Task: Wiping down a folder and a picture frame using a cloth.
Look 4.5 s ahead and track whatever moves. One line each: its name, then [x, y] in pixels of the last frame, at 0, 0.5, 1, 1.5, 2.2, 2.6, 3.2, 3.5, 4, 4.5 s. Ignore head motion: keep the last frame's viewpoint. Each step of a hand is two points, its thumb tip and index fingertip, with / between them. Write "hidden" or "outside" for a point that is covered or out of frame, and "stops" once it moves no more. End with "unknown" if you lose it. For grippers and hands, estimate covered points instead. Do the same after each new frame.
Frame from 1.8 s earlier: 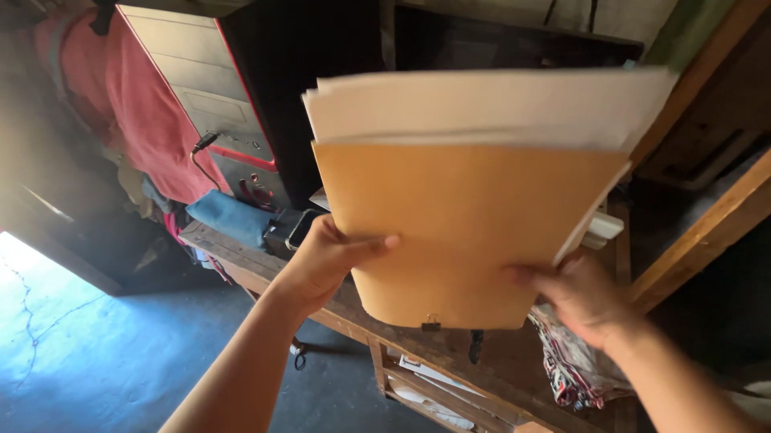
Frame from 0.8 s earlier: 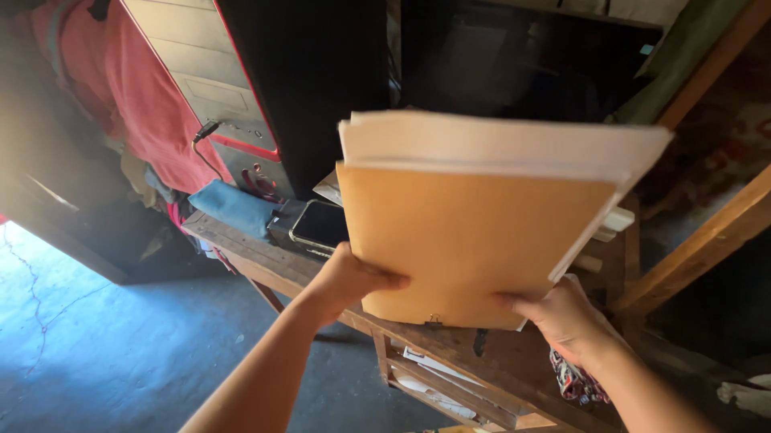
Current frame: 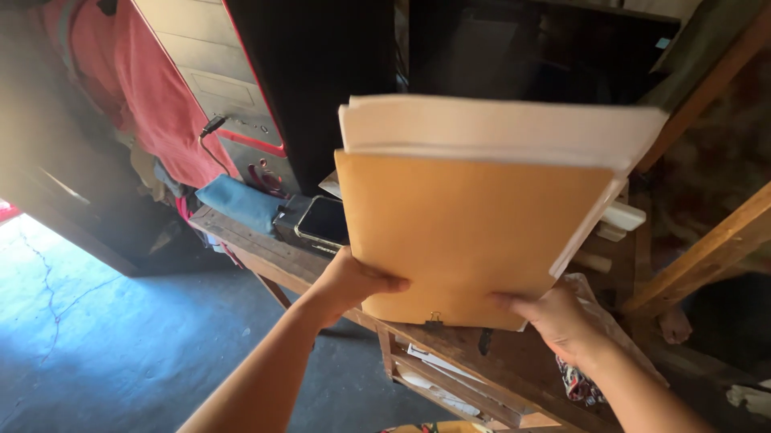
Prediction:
manila folder with papers: [470, 219] [469, 215] [470, 229] [473, 234] [465, 220] [456, 217] stops
left hand: [406, 286]/[408, 259] [403, 290]/[406, 269] [406, 300]/[407, 275] [408, 308]/[407, 279] [402, 301]/[402, 279] [403, 290]/[403, 270] [402, 269]/[401, 246] stops
right hand: [497, 302]/[496, 275] [498, 302]/[498, 276] [492, 309]/[496, 271] [492, 315]/[494, 281] [489, 307]/[490, 280] [490, 306]/[488, 286] [490, 276]/[491, 247] [491, 277]/[491, 246] [481, 276]/[482, 253] [484, 275]/[483, 254]

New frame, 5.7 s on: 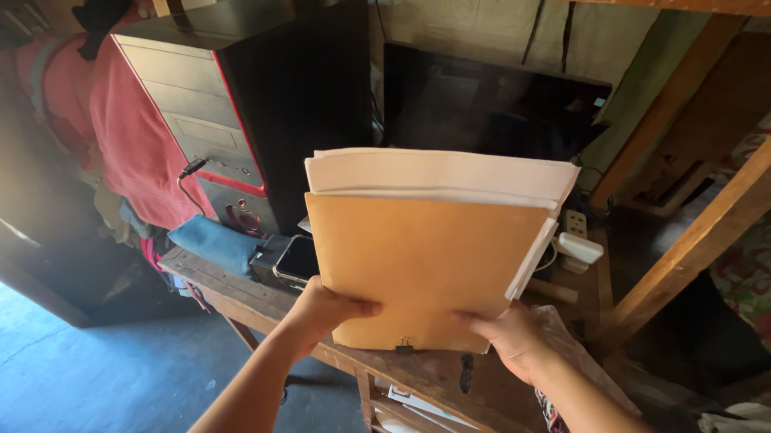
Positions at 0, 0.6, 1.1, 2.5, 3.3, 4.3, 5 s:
manila folder with papers: [424, 255] [425, 256] [426, 259] [431, 264] [427, 231] [403, 189] [387, 146]
left hand: [378, 307]/[379, 286] [378, 311]/[380, 290] [379, 316]/[380, 292] [382, 328]/[383, 307] [378, 258]/[381, 249] [332, 176]/[340, 183] [304, 118]/[320, 123]
right hand: [455, 320]/[458, 295] [457, 318]/[461, 293] [456, 321]/[459, 296] [462, 334]/[464, 313] [483, 285]/[473, 270] [493, 200]/[461, 214] [483, 150]/[438, 164]

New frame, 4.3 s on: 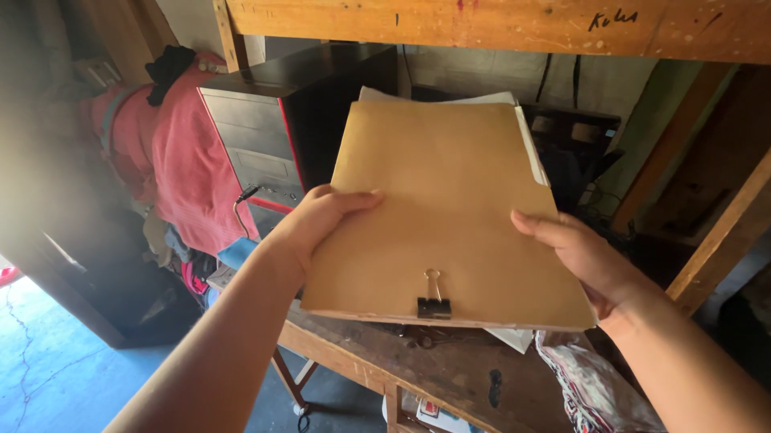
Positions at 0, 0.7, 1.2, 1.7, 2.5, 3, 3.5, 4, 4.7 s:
manila folder with papers: [438, 207] [426, 172] [404, 135] [376, 105] [314, 85] [300, 76] [279, 68] [293, 65] [293, 64]
left hand: [379, 195]/[383, 202] [359, 148]/[369, 153] [330, 112]/[347, 120] [276, 76]/[298, 93] [179, 78]/[217, 86] [237, 69]/[258, 84] [229, 69]/[239, 69] [234, 65]/[241, 72] [240, 63]/[255, 78]
right hand: [517, 216]/[488, 229] [507, 174]/[468, 186] [485, 134]/[452, 145] [448, 93]/[426, 107] [371, 71]/[368, 79] [357, 58]/[351, 64] [329, 66]/[321, 86] [323, 81]/[316, 87] [326, 77]/[324, 81]

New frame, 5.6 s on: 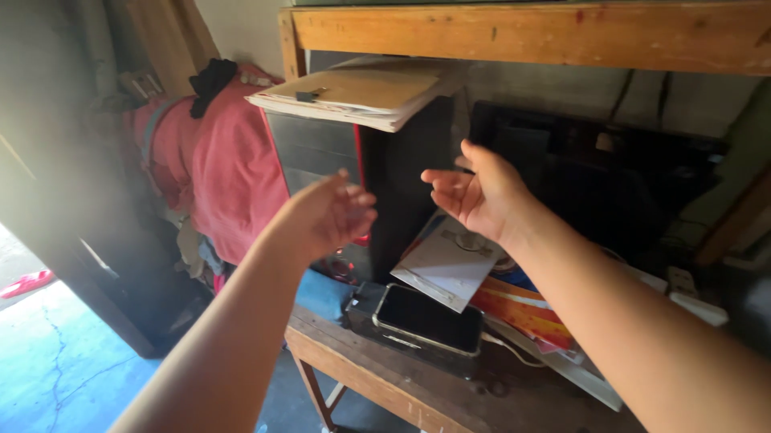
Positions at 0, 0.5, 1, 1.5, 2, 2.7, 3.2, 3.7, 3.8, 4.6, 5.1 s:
pale patterned cloth: [649, 400] [649, 400] outside outside outside outside [753, 312] outside [689, 406] outside outside
left hand: [344, 170]/[353, 189] [462, 276]/[461, 270] [552, 360]/[547, 355] [537, 372]/[556, 395] [532, 385]/[503, 364] [400, 264]/[431, 277] [380, 295]/[426, 314] [428, 299]/[445, 314] [452, 302]/[487, 336] [410, 293]/[430, 304] [438, 295]/[438, 300]
right hand: [468, 143]/[458, 160] [550, 239]/[527, 245] outside/[685, 417] [653, 412]/[613, 406] [578, 430]/[555, 401] outside [600, 289]/[616, 285] [585, 402]/[544, 364] [639, 372]/[584, 346] [664, 278]/[685, 270] outside

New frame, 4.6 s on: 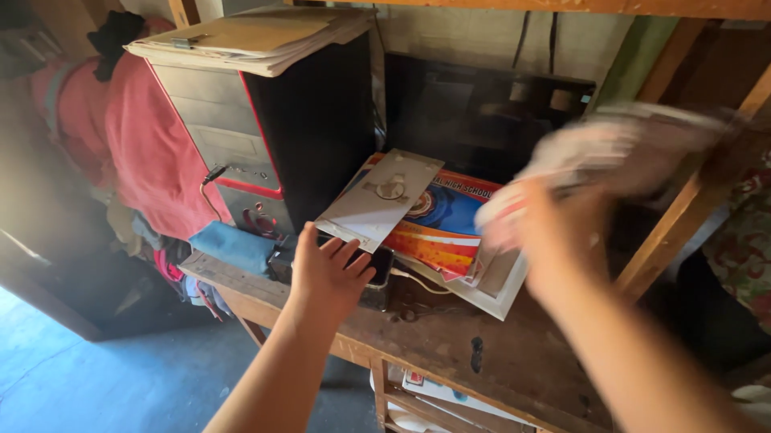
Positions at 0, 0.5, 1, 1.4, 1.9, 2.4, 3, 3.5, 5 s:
pale patterned cloth: [590, 159] [493, 328] [549, 314] [543, 283] [530, 294] [547, 307] [618, 308] stops
white picture frame: [496, 283] [496, 283] [496, 283] [496, 283] [496, 283] [496, 283] [496, 283] [556, 222] [583, 184]
stack of colorful school booklets and papers: [443, 223] [443, 223] [443, 223] [443, 223] [443, 223] [443, 223] [443, 223] [453, 214] [453, 178]
left hand: [316, 225]/[344, 238] [349, 229]/[350, 234] [415, 229]/[401, 222] [408, 234]/[386, 197] [397, 225]/[393, 208] [422, 222]/[423, 209] [457, 260]/[455, 266] [440, 249]/[440, 260] [430, 197]/[438, 205]
right hand: [519, 185]/[540, 178] [495, 353]/[475, 335] [539, 329]/[538, 297] [539, 360]/[533, 281] [533, 362]/[530, 297] [558, 336]/[555, 320] [526, 288]/[539, 265] [519, 263]/[511, 268] [510, 245]/[502, 239]

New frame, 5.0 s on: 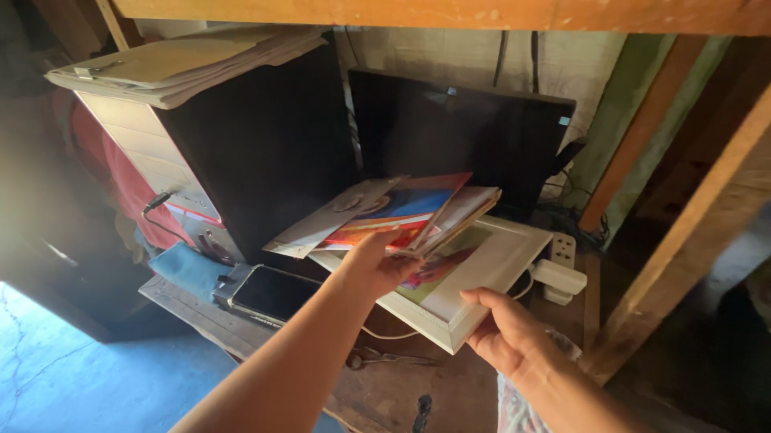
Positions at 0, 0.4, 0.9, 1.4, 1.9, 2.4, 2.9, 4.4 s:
pale patterned cloth: [530, 397] [530, 397] [530, 397] [530, 397] [530, 397] [530, 397] [530, 397] [131, 260]
white picture frame: [446, 274] [455, 307] [445, 411] outside [344, 431] [280, 357] [282, 365] [176, 371]
stack of colorful school booklets and papers: [404, 214] [412, 213] [415, 228] [426, 234] [425, 251] stops
left hand: [394, 228]/[405, 236] [408, 224]/[417, 230] [412, 209]/[412, 251] [420, 219]/[436, 238] [435, 181]/[419, 188] [273, 329]/[308, 321] [267, 327]/[277, 323] [222, 324]/[238, 303]
right hand: [468, 293]/[466, 282] [527, 334]/[515, 318] [563, 431]/[524, 408] outside outside/[477, 424] [403, 403]/[386, 371] [508, 413]/[517, 396] [227, 278]/[237, 225]

